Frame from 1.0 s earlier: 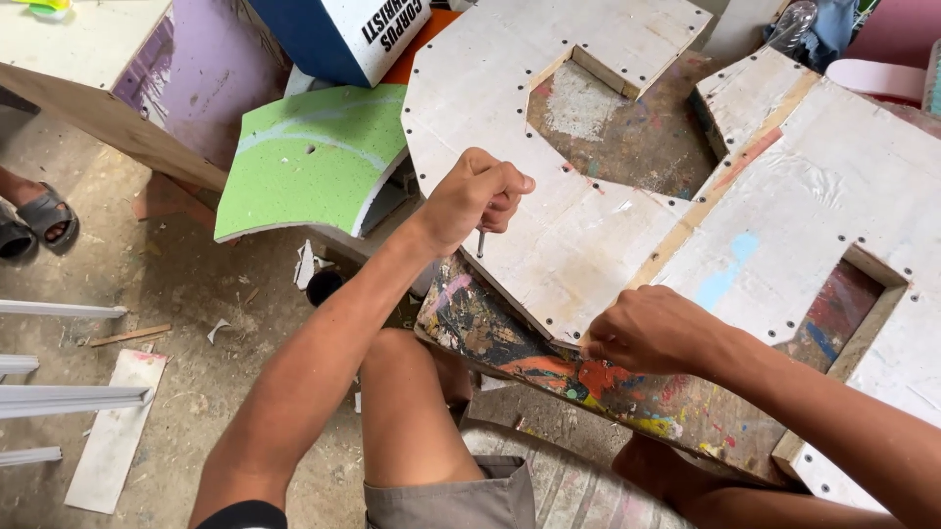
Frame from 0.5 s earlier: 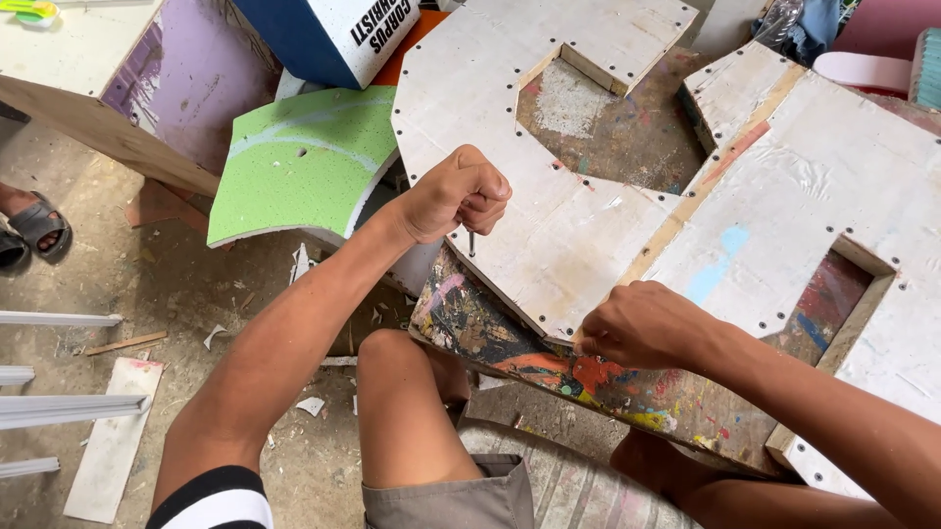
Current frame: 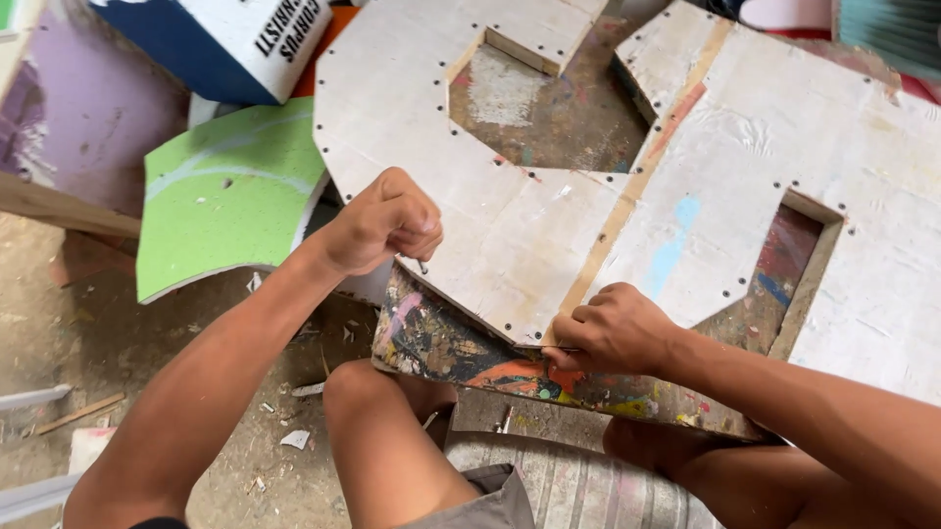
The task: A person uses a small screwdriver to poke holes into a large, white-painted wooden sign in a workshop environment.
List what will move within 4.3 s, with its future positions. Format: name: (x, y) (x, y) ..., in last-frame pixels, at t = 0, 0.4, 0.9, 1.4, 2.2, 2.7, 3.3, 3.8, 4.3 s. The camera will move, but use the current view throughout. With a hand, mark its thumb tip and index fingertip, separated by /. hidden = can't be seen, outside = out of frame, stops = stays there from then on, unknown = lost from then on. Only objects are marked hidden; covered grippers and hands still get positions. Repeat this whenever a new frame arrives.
red-handled screwdriver: (416, 253) (420, 235) (400, 202) (420, 194) (409, 236) (397, 217) (535, 250) (622, 283) (709, 312)
left hand: (433, 223)/(383, 234) (438, 235)/(386, 234) (428, 236)/(382, 214) (434, 212)/(394, 221) (419, 270)/(434, 262) (411, 252)/(417, 238) (503, 293)/(521, 285) (546, 335)/(546, 329) (548, 352)/(549, 344)
right hand: (548, 353)/(578, 344) (548, 343)/(583, 336) (540, 335)/(579, 330) (545, 338)/(583, 335) (554, 356)/(582, 345) (553, 355)/(581, 345) (528, 247)/(529, 261) (604, 290)/(619, 305) (706, 319)/(693, 330)

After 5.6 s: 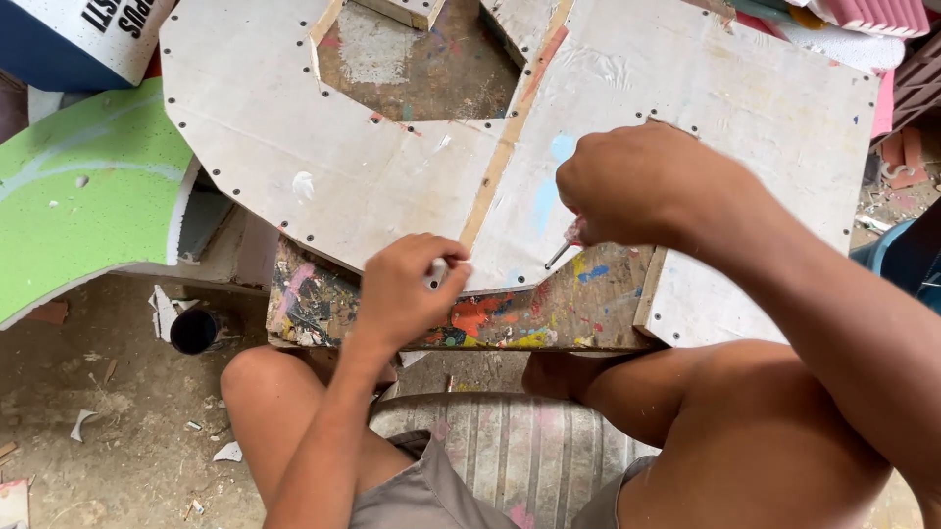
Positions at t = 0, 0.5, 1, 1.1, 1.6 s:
red-handled screwdriver: (575, 234) (580, 246) (590, 253) (576, 257) (574, 257)
left hand: (470, 268)/(472, 263) (546, 259)/(556, 259) (543, 260)/(558, 260) (539, 260)/(556, 262) (535, 263)/(558, 264)
right hand: (595, 227)/(586, 221) (583, 242)/(631, 252) (597, 244)/(644, 264) (581, 242)/(629, 254) (594, 208)/(621, 187)

